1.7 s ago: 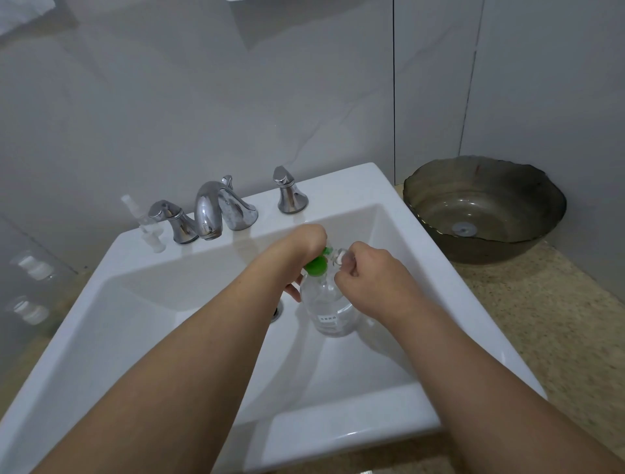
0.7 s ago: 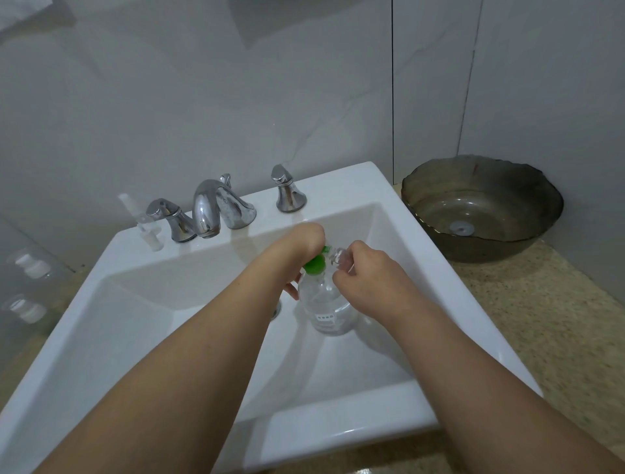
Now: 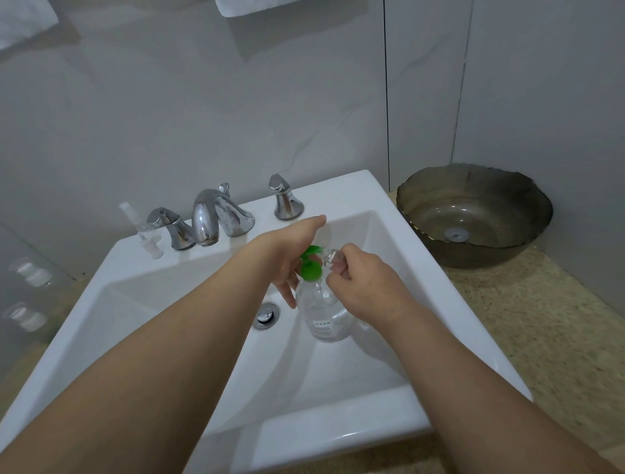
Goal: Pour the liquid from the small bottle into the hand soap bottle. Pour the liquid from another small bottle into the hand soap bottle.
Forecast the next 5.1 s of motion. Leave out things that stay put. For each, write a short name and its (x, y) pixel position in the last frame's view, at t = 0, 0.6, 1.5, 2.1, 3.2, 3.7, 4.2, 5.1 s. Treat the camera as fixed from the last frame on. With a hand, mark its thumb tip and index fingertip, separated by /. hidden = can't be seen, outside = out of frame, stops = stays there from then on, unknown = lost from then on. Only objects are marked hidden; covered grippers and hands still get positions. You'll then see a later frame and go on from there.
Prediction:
small clear bottle: (335, 261) (336, 266) (336, 264) (340, 266) (198, 288) (198, 275) (197, 279) (190, 294)
white spray cap: (152, 249) (152, 249) (152, 249) (152, 249) (152, 249) (148, 247) (121, 269) (168, 288)
left hand: (323, 225)/(321, 269) (309, 251)/(320, 268) (312, 247)/(319, 268) (317, 226)/(322, 265) (148, 291)/(154, 294) (154, 243)/(142, 242) (140, 269)/(138, 268) (168, 267)/(157, 296)
right hand: (333, 269)/(338, 270) (337, 276)/(342, 278) (336, 273)/(341, 274) (337, 279)/(339, 276) (182, 304)/(184, 297) (189, 288)/(188, 282) (197, 294)/(194, 289) (187, 304)/(186, 301)

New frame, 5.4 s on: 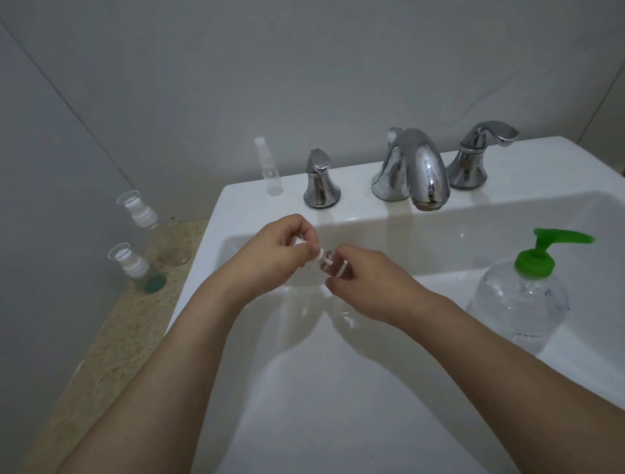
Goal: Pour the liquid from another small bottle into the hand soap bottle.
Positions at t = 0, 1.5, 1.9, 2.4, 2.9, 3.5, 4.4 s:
small clear bottle: (335, 265) (333, 270) (329, 263) (321, 238) (321, 234) (278, 191) (290, 188)
white spray cap: (309, 249) (311, 259) (306, 253) (293, 234) (289, 217) (257, 149) (281, 151)
left hand: (320, 248)/(314, 250) (314, 241)/(306, 251) (307, 233)/(303, 251) (295, 219)/(287, 232) (306, 223)/(305, 225) (274, 148)/(266, 156) (254, 151)/(251, 118)
right hand: (328, 277)/(328, 273) (329, 282)/(328, 277) (323, 274)/(331, 253) (322, 243)/(327, 240) (326, 231)/(324, 235) (311, 252)/(326, 207) (312, 259)/(319, 215)

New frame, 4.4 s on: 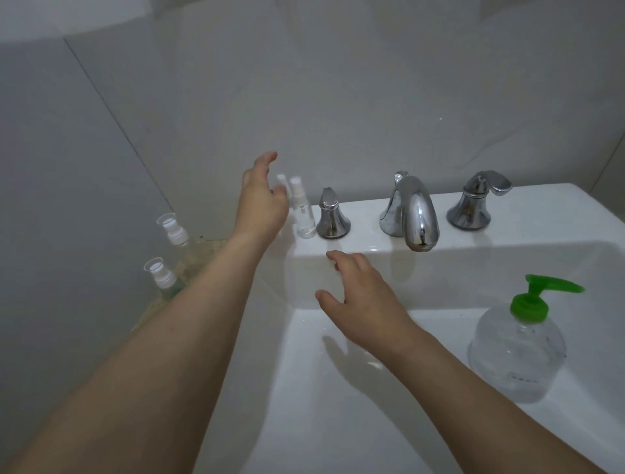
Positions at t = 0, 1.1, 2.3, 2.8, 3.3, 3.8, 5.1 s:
small clear bottle: (289, 202) (339, 294) (335, 288) (340, 288) (337, 289) (330, 293) (578, 334)
white spray cap: (283, 182) (317, 278) (313, 273) (313, 274) (276, 232) (266, 223) (268, 227)
left hand: (276, 186)/(276, 157) (311, 272)/(312, 277) (317, 253)/(301, 279) (313, 253)/(317, 262) (280, 215)/(277, 244) (267, 225)/(264, 227) (501, 256)/(490, 301)
right hand: (318, 286)/(328, 246) (330, 296)/(336, 291) (326, 290)/(334, 290) (328, 292)/(337, 288) (331, 289)/(337, 285) (316, 299)/(321, 290) (582, 344)/(581, 332)

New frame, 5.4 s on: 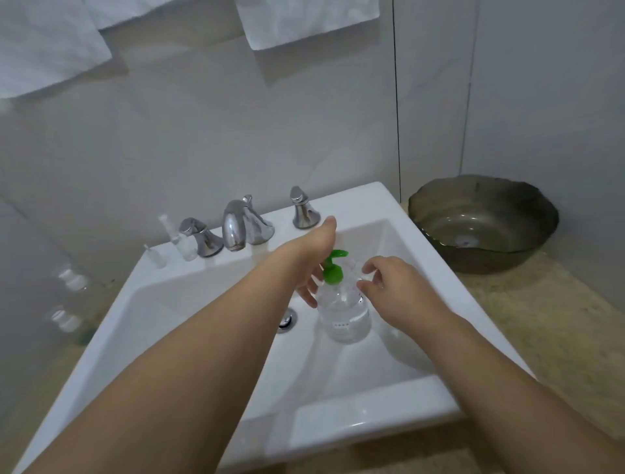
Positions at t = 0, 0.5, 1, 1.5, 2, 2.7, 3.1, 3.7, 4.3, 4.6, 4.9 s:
left hand: (332, 222)/(327, 267) (335, 237)/(335, 262) (337, 252)/(339, 265) (333, 259)/(335, 270) (348, 221)/(338, 271) (343, 247)/(340, 270) (347, 217)/(338, 272) (342, 247)/(337, 265) (354, 231)/(341, 273) (339, 247)/(337, 268) (340, 248)/(335, 266)

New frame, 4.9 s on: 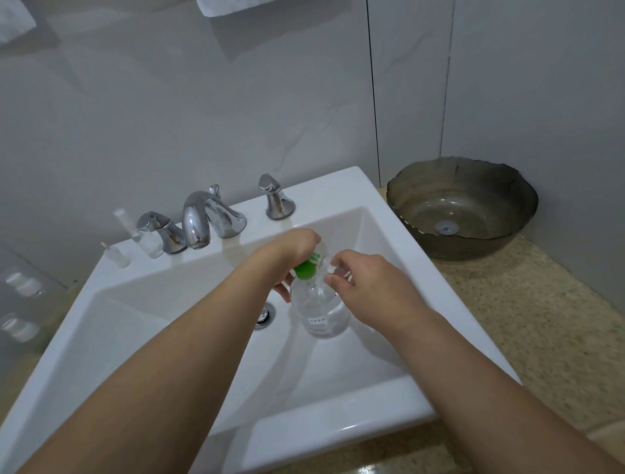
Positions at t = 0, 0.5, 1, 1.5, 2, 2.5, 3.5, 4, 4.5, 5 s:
left hand: (315, 239)/(311, 258) (326, 227)/(316, 264) (313, 242)/(308, 257) (328, 228)/(317, 268) (312, 246)/(313, 262) (331, 225)/(318, 268) (325, 234)/(314, 267) (315, 241)/(311, 265) (322, 230)/(316, 265) (310, 240)/(311, 265)

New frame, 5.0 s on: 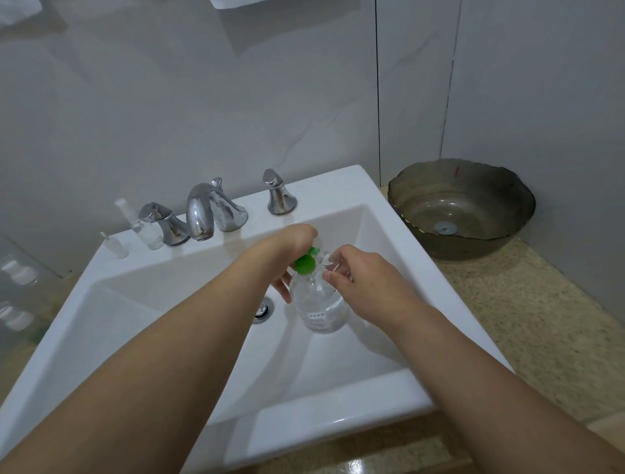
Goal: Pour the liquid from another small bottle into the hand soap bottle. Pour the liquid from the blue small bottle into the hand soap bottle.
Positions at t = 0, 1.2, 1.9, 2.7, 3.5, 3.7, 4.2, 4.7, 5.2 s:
small clear bottle: (334, 264) (334, 261) (335, 264) (336, 264) (343, 262) (343, 252) (260, 274) (176, 285) (171, 278)
left hand: (311, 236)/(311, 261) (323, 225)/(314, 260) (305, 244)/(311, 265) (303, 247)/(308, 267) (300, 223)/(303, 255) (283, 231)/(293, 271) (218, 272)/(218, 294) (109, 285)/(117, 292) (121, 245)/(102, 245)
right hand: (323, 269)/(329, 261) (323, 267)/(329, 260) (324, 271)/(333, 269) (325, 270)/(335, 267) (330, 267)/(339, 266) (330, 258)/(339, 256) (242, 280)/(253, 274) (158, 289)/(171, 278) (157, 283)/(164, 278)

